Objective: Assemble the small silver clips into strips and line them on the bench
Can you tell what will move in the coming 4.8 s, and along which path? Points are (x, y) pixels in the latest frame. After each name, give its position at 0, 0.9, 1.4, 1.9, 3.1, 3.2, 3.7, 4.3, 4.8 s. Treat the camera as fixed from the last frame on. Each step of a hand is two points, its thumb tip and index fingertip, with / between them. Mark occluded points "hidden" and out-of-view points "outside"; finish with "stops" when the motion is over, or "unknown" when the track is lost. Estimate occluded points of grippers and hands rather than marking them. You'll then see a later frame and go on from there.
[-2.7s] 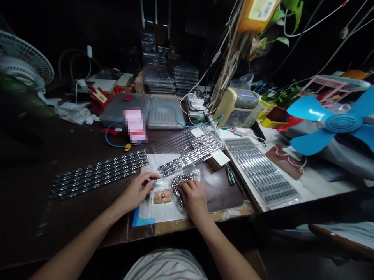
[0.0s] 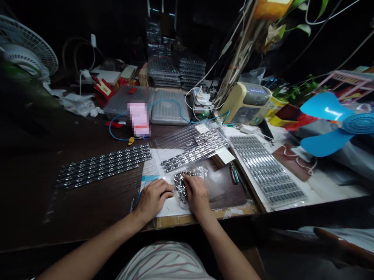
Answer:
short silver link strip: hidden hidden (149, 164) (149, 183) (148, 186) (150, 186) (152, 188) stops
left hand: (173, 192)/(175, 192) (148, 163)/(149, 162) (153, 162)/(153, 162) (152, 185)/(153, 181) (150, 186)/(154, 182) (152, 187)/(155, 183) (154, 189)/(157, 185) stops
right hand: (187, 181)/(182, 178) (166, 190)/(163, 188) (166, 190)/(165, 188) (166, 186)/(165, 184) (171, 186)/(168, 186) (168, 190)/(167, 191) (163, 191)/(164, 191) (164, 190)/(164, 191) (182, 187)/(183, 177)

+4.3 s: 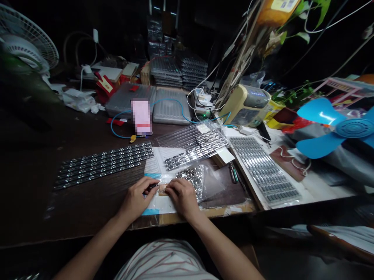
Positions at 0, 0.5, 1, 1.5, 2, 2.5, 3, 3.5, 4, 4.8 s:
short silver link strip: (155, 185) (155, 185) (164, 188) (165, 189) (163, 186) (159, 182) (167, 183) (161, 175) (155, 168) hidden
left hand: (157, 187)/(160, 183) (157, 187)/(160, 183) (165, 188)/(168, 186) (167, 189)/(169, 187) (165, 185)/(167, 185) (161, 181)/(164, 180) (171, 183)/(174, 181) (175, 189)/(177, 188) (162, 168)/(162, 168) (161, 158)/(161, 158)
right hand: (166, 188)/(167, 188) (184, 185)/(185, 175) (189, 181)/(185, 180) (189, 180)/(183, 175) (180, 183)/(178, 182) (173, 185)/(171, 180) (183, 180)/(181, 180) (187, 179)/(184, 180) (188, 180)/(184, 179) (166, 189)/(165, 187)

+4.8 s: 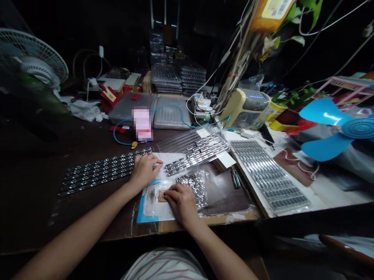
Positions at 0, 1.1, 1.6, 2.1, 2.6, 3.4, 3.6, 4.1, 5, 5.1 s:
short silver link strip: hidden (162, 194) (163, 195) (158, 190) (158, 188) (151, 174) (150, 171) (147, 164) hidden hidden
short silver link strip: hidden hidden hidden hidden hidden hidden hidden hidden (151, 168) (149, 179)
left hand: (159, 164)/(160, 164) (166, 194)/(168, 193) (166, 194)/(169, 194) (162, 189)/(164, 189) (161, 186)/(163, 186) (174, 195)/(175, 194) (174, 196)/(175, 196) (153, 163)/(153, 163) (157, 168)/(160, 165) (154, 177)/(158, 174)
right hand: (164, 195)/(163, 194) (186, 187)/(182, 186) (182, 188)/(181, 188) (166, 192)/(165, 189) (180, 186)/(180, 187) (185, 185)/(181, 184) (185, 185)/(181, 183) (167, 195)/(168, 195) (167, 194)/(165, 194) (166, 195)/(164, 194)

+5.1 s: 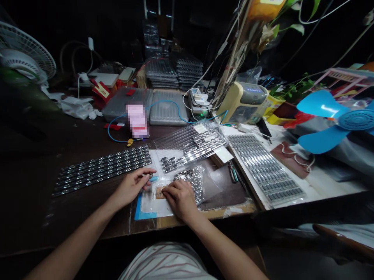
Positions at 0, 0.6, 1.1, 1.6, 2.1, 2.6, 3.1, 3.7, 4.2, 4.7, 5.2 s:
short silver link strip: (146, 177) (153, 190) (160, 190) (162, 192) (157, 189) (156, 188) (154, 187) (155, 185) (159, 186) (163, 186) (118, 176)
left hand: (151, 174)/(155, 171) (153, 191)/(157, 187) (162, 189)/(165, 186) (163, 192)/(166, 190) (159, 188)/(163, 186) (158, 188)/(162, 186) (158, 187)/(161, 185) (158, 184)/(162, 183) (170, 192)/(174, 189) (164, 184)/(168, 182) (128, 172)/(130, 170)
right hand: (164, 191)/(162, 191) (181, 186)/(179, 184) (181, 183)/(180, 181) (184, 181)/(182, 183) (179, 184)/(177, 180) (180, 183)/(174, 181) (164, 190)/(163, 186) (181, 184)/(179, 184) (185, 183)/(180, 181) (182, 184)/(178, 183) (164, 191)/(164, 191)

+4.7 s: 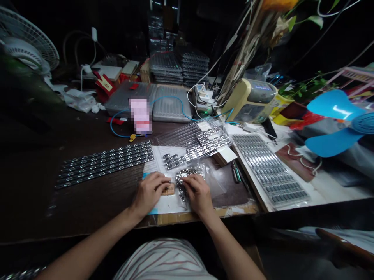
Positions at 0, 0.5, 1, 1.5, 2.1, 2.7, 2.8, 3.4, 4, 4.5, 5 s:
short silver link strip: (165, 184) (120, 171) stops
short silver link strip: hidden hidden (164, 155) (147, 178) (162, 188) (164, 188) (161, 185) (157, 184) hidden hidden (130, 167)
left hand: (166, 181)/(170, 179) (130, 167)/(132, 165) (166, 152)/(165, 153) (152, 179)/(153, 174) (165, 189)/(167, 185) (166, 188)/(168, 187) (164, 185)/(167, 184) (160, 184)/(163, 182) (173, 186)/(176, 184) (173, 189)/(176, 188) (141, 164)/(141, 164)
right hand: (184, 182)/(180, 180) (165, 188)/(165, 188) (165, 188)/(164, 187) (183, 187)/(186, 174) (186, 180)/(181, 175) (184, 180)/(180, 179) (174, 184)/(173, 184) (181, 183)/(179, 176) (185, 180)/(181, 178) (188, 180)/(182, 178) (167, 188)/(168, 189)

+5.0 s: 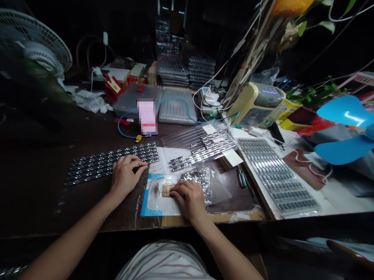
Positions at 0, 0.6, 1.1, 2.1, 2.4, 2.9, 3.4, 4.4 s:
short silver link strip: (137, 167) (116, 175) stops
short silver link strip: hidden (171, 161) (156, 175) (168, 190) (164, 185) (162, 184) (169, 183) hidden
left hand: (147, 165)/(147, 165) (172, 160)/(172, 160) (159, 174)/(164, 171) (171, 191)/(173, 189) (168, 185)/(170, 184) (166, 184)/(168, 183) (173, 183)/(175, 181) (179, 191)/(180, 191)
right hand: (173, 190)/(174, 191) (171, 191)/(169, 187) (188, 187)/(187, 184) (189, 184)/(185, 182) (175, 188)/(176, 189) (184, 186)/(181, 177) (189, 185)/(184, 181) (194, 184)/(188, 183)

